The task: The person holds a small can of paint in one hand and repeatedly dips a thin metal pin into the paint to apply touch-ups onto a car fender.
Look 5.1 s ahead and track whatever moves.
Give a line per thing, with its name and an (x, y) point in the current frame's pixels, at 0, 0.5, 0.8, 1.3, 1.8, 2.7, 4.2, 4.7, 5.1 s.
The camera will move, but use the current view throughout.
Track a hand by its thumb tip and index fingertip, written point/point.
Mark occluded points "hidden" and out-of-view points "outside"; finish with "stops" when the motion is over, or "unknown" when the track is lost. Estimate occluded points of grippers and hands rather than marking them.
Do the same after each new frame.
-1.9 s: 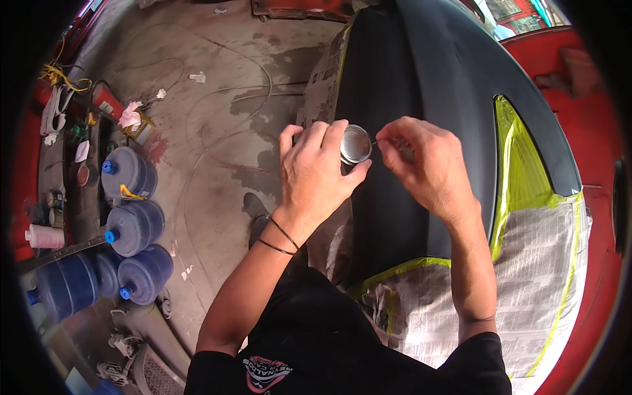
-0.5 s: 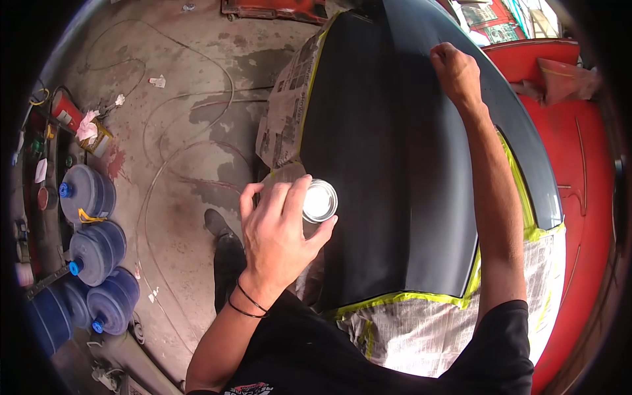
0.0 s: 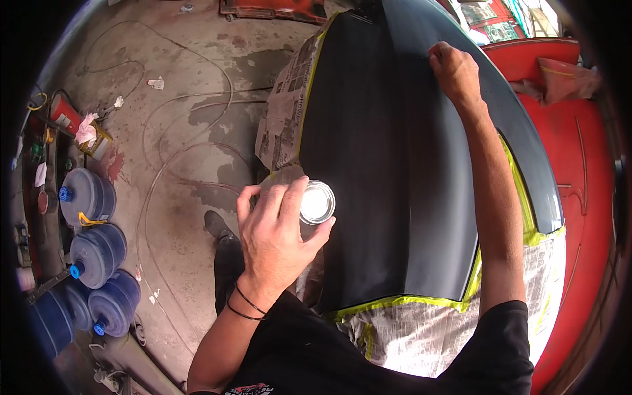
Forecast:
small metal paint can: (315, 203) (317, 203) (314, 205) (313, 204) (312, 203) (325, 204) (308, 161) (313, 187) (313, 183)
thin metal pin: hidden hidden hidden hidden hidden (368, 158) (397, 95) (408, 66) (413, 51)
left hand: (323, 218)/(307, 179) (324, 219)/(309, 180) (321, 221)/(304, 181) (322, 220)/(304, 180) (320, 218)/(303, 178) (331, 220)/(319, 181) (315, 179)/(298, 139) (319, 202)/(306, 162) (320, 200)/(307, 158)
right hand: (430, 53)/(432, 52) (432, 53)/(433, 51) (431, 52)/(432, 51) (428, 53)/(430, 52) (427, 53)/(429, 53) (380, 161)/(382, 154) (408, 101)/(409, 95) (425, 56)/(426, 54) (418, 50)/(420, 50)

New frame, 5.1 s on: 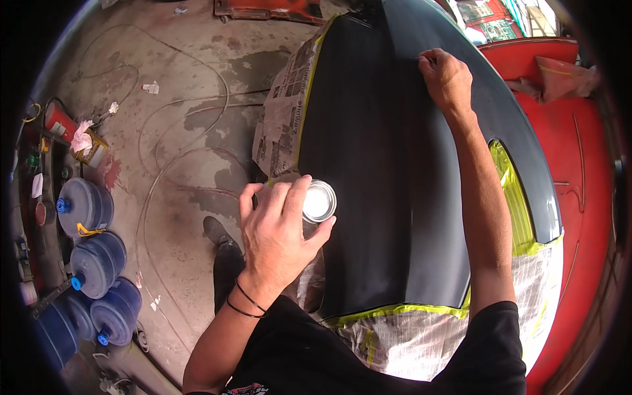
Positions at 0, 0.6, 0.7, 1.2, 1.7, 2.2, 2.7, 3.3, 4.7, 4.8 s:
small metal paint can: (316, 202) (314, 201) (315, 201) (317, 202) (320, 203) (275, 238) (237, 306) (260, 259) (263, 249) (262, 249)
left hand: (323, 218)/(310, 178) (320, 218)/(308, 178) (321, 218)/(309, 178) (323, 217)/(309, 179) (326, 218)/(313, 179) (284, 253)/(263, 216) (251, 312)/(217, 294) (272, 271)/(244, 239) (277, 263)/(248, 226) (277, 264)/(247, 227)
right hand: (421, 58)/(423, 57) (418, 58)/(421, 57) (418, 58)/(421, 58) (435, 44)/(436, 41) (431, 37)/(429, 34) (325, 209)/(320, 212) (257, 297)/(259, 295) (428, 45)/(428, 39) (413, 47)/(414, 44) (412, 47)/(414, 43)

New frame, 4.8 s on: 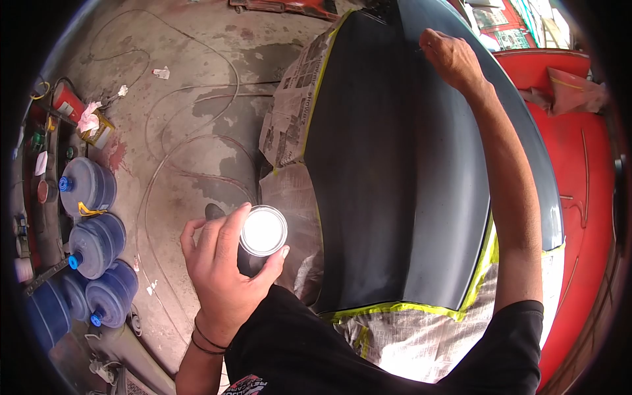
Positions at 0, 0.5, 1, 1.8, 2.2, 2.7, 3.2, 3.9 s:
small metal paint can: (262, 232) (259, 232) (262, 243) (332, 377) outside (266, 382) (301, 381) (300, 380)
left hand: (275, 249)/(248, 208) (274, 248)/(245, 207) (277, 261)/(248, 218) (326, 392)/(352, 377) outside (116, 336)/(121, 336) outside unknown
right hand: (425, 45)/(426, 41) (425, 45)/(426, 43) (444, 50)/(447, 46) (344, 349)/(335, 353) (300, 373)/(280, 361) (288, 377)/(272, 362) (322, 378)/(309, 360) (320, 376)/(307, 357)

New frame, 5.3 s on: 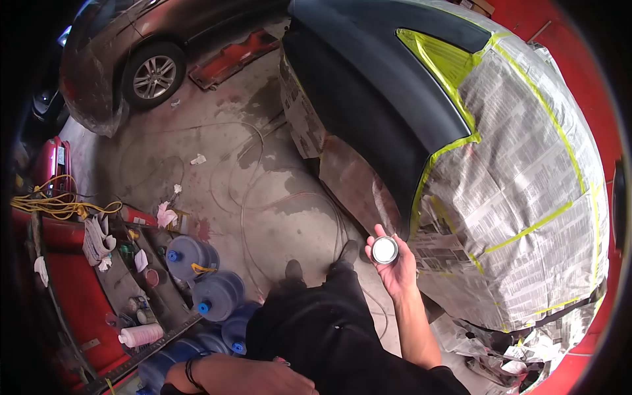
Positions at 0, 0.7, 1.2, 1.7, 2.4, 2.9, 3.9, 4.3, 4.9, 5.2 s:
small metal paint can: (384, 251) (391, 261) (394, 253) (371, 229) (370, 227) (395, 211) (355, 139) (328, 118) (319, 109) (318, 109)
thin metal pin: hidden hidden hidden hidden hidden hidden (374, 130) (355, 116) (325, 98) (323, 100)
left hand: outside outside outside (351, 249)/(356, 202) (366, 247)/(375, 209) (398, 224)/(391, 196) (363, 146)/(348, 130) (336, 124)/(319, 109) (328, 116)/(309, 100) (326, 116)/(308, 99)
right hand: (397, 234)/(383, 231) (407, 246)/(393, 239) (405, 240)/(390, 231) (383, 213)/(365, 206) (384, 211)/(366, 207) (408, 204)/(402, 205) (381, 129)/(382, 125) (345, 105)/(345, 101) (331, 96)/(331, 92) (329, 101)/(330, 96)

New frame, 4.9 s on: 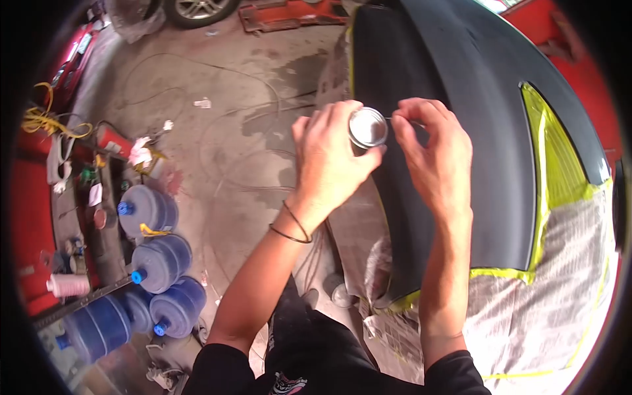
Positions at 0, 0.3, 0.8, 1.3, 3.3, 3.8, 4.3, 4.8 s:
small metal paint can: (366, 129) (365, 128) (367, 125) (378, 146) hidden (379, 156) stops
thin metal pin: (389, 118) (383, 120) (401, 101) (482, 72) hidden hidden hidden hidden
left hand: (375, 148)/(359, 107) (372, 145)/(357, 104) (376, 145)/(361, 105) (386, 161)/(374, 123) unknown
right hand: (400, 122)/(403, 114) (392, 126)/(396, 119) (404, 116)/(410, 113) (487, 74)/(490, 72) (469, 51)/(475, 50) (471, 55)/(475, 53) (470, 59)/(472, 55) (470, 59)/(471, 56)

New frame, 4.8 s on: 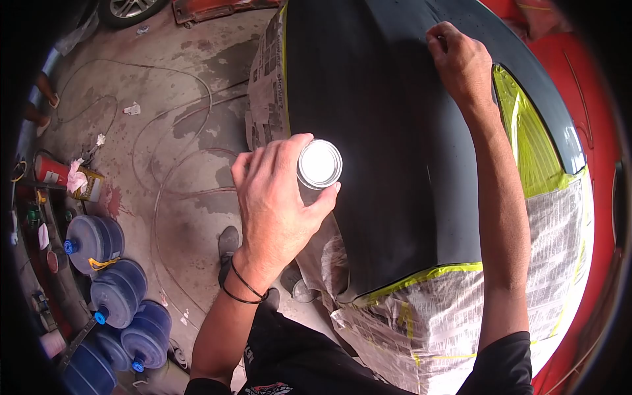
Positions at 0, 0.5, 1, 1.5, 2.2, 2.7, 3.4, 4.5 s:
small metal paint can: (317, 167) (317, 166) (316, 164) (344, 212) (388, 273) (408, 284) (409, 237) (379, 115)
thin metal pin: hidden hidden hidden (427, 183) (442, 278) (454, 291) (454, 227) (414, 109)
right hand: (432, 36)/(432, 32) (433, 36)/(435, 31) (436, 33)/(438, 30) (432, 189)/(433, 183) (446, 283)/(448, 275) (460, 296)/(463, 285) (466, 238)/(468, 223) (426, 117)/(431, 111)

